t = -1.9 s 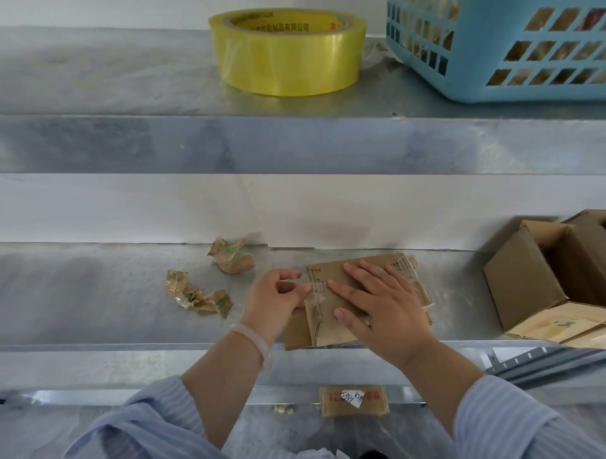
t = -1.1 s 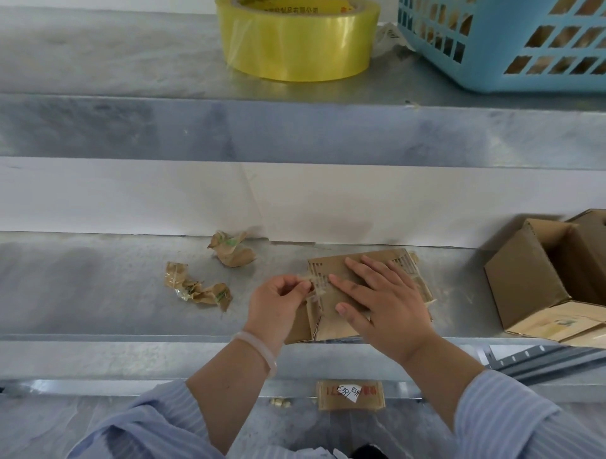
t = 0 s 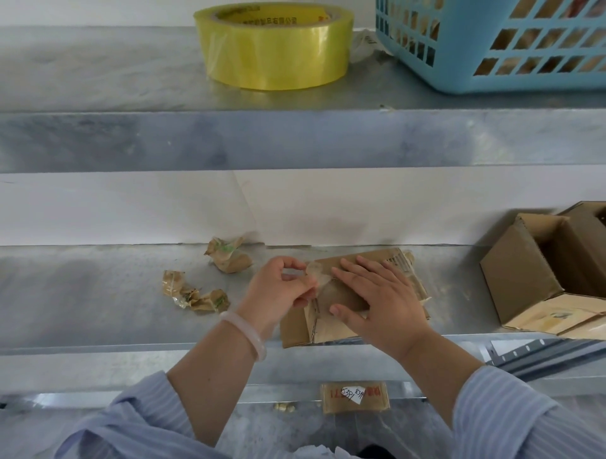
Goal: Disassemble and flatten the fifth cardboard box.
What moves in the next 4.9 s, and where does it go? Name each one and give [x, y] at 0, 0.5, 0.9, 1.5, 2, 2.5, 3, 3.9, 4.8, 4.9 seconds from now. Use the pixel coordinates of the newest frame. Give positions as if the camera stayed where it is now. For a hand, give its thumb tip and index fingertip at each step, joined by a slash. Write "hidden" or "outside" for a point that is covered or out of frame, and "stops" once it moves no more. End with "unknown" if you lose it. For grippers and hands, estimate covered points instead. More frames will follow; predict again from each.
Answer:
small brown cardboard box with white label: [356, 298] [359, 297] [357, 297] [355, 295] [353, 294] [350, 294] [349, 293] [369, 290] [378, 284] [379, 283]
strip of clear packing tape: [317, 276] [341, 280] [333, 279] [331, 277] [340, 281] [342, 277] [338, 275] [418, 273] [410, 279] [412, 277]
left hand: [313, 275]/[307, 269] [344, 277]/[346, 276] [319, 276]/[326, 262] [305, 300]/[309, 291] [305, 306]/[309, 298] [306, 302]/[315, 295] [313, 298]/[324, 291] [368, 295]/[352, 274] [380, 268]/[366, 256] [385, 271]/[366, 250]
right hand: [334, 303]/[335, 270] [345, 287]/[343, 269] [347, 287]/[339, 277] [344, 278]/[346, 276] [354, 276]/[351, 280] [357, 284]/[355, 282] [354, 284]/[347, 279] [433, 274]/[422, 264] [417, 278]/[411, 282] [417, 277]/[418, 282]

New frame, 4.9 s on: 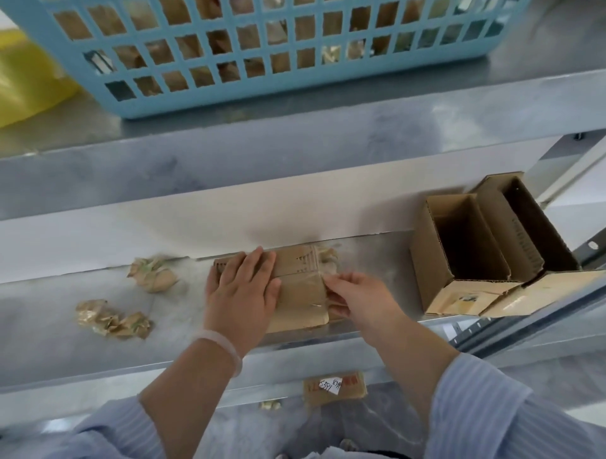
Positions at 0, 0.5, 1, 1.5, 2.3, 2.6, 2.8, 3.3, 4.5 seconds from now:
strip of clear packing tape: [317, 278] [318, 281] [321, 292] [319, 288] [319, 272] stops
left hand: [276, 278]/[270, 256] [283, 287]/[266, 246] [286, 280]/[265, 243] [286, 280]/[266, 243] [286, 288]/[270, 244] [286, 290]/[273, 246] [286, 291]/[273, 248] [285, 291]/[275, 249] [268, 274]/[264, 240]
right hand: [321, 277]/[325, 282] [324, 276]/[322, 275] [322, 298]/[327, 298] [325, 284]/[324, 292] [325, 272]/[328, 270] [322, 245]/[315, 255] [320, 250]/[316, 253] [325, 255]/[319, 260] [323, 255]/[322, 260]

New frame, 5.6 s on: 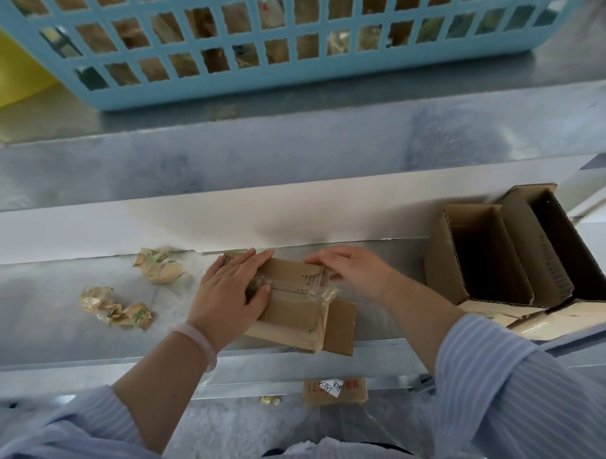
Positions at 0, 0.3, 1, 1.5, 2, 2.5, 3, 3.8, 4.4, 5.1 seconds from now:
left hand: [267, 282]/[271, 246] [268, 281]/[270, 246] [266, 286]/[281, 259] [267, 286]/[281, 258] [268, 285]/[281, 256] [268, 283]/[280, 255] [273, 277]/[282, 248] [279, 280]/[278, 270] [278, 280]/[277, 272] [282, 284]/[285, 280]
right hand: [317, 255]/[304, 262] [313, 265]/[310, 263] [327, 297]/[318, 281] [326, 281]/[324, 279] [332, 280]/[336, 281] [333, 254]/[333, 263] [335, 266]/[334, 276] [330, 288]/[329, 281] [340, 285]/[332, 294] [329, 287]/[331, 289]

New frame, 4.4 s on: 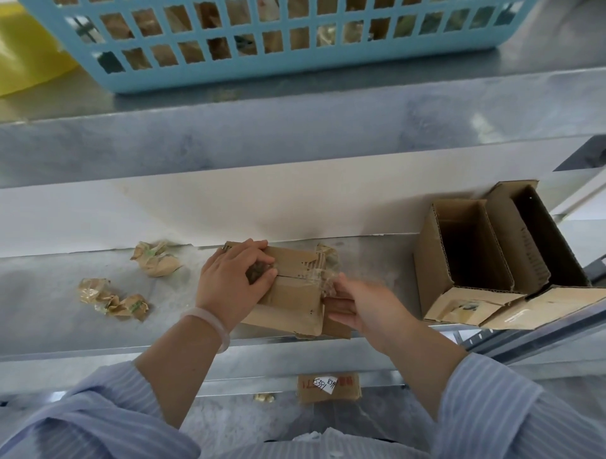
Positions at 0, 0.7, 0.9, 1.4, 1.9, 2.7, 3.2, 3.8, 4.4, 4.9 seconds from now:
strip of clear packing tape: [326, 280] [323, 272] [316, 272] [290, 270] [284, 273] [259, 265] [270, 269] [271, 271] [250, 278] [246, 274]
left hand: [273, 270]/[272, 262] [277, 274]/[280, 270] [278, 271]/[280, 272] [272, 280]/[276, 281] [290, 264]/[290, 278] [250, 260]/[256, 260] [268, 272]/[272, 276] [271, 271]/[269, 264] [246, 268]/[255, 266] [253, 274]/[250, 266]
right hand: [333, 275]/[325, 284] [322, 277]/[324, 279] [319, 273]/[323, 281] [296, 267]/[292, 266] [285, 278]/[285, 275] [293, 295]/[299, 254] [293, 293]/[290, 265] [293, 294]/[290, 266] [293, 294]/[290, 264] [282, 292]/[275, 257]

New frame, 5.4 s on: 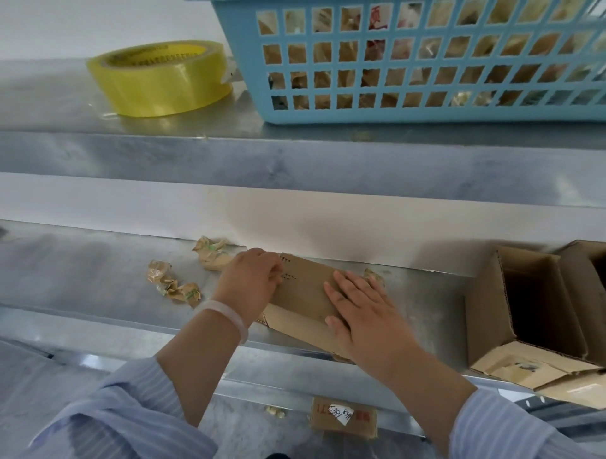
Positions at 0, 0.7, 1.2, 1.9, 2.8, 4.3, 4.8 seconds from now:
small brown cardboard box with white label: [314, 306] [308, 306] [304, 302] [304, 301] [298, 299] [285, 331] [289, 308]
strip of clear packing tape: [284, 281] [262, 276] [277, 279] [237, 254] [234, 242] stops
left hand: [280, 272]/[282, 269] [262, 275]/[254, 275] [266, 282]/[272, 284] [238, 255]/[237, 243] [278, 308]/[276, 252] [272, 350]/[280, 304] [284, 324]/[288, 281]
right hand: [329, 312]/[324, 278] [329, 315]/[324, 280] [327, 313]/[324, 282] [326, 320]/[341, 277] [307, 318]/[344, 277] [329, 353]/[345, 323] [298, 321]/[322, 290]

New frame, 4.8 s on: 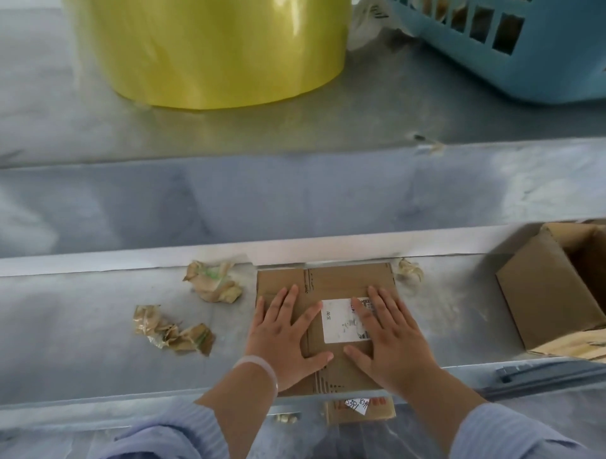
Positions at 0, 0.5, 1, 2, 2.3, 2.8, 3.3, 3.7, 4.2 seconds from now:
left hand: [331, 350]/[319, 296] [334, 336]/[317, 281] [333, 333]/[316, 281] [332, 342]/[313, 307] [332, 328]/[318, 279] [333, 322]/[315, 273] [326, 332]/[313, 277] [322, 344]/[301, 288] [317, 347]/[295, 301]
right hand: [344, 342]/[356, 298] [334, 329]/[346, 279] [359, 299]/[378, 262] [339, 334]/[346, 299] [334, 313]/[347, 265] [337, 316]/[350, 267] [340, 322]/[345, 274] [348, 337]/[364, 283] [356, 340]/[367, 289]

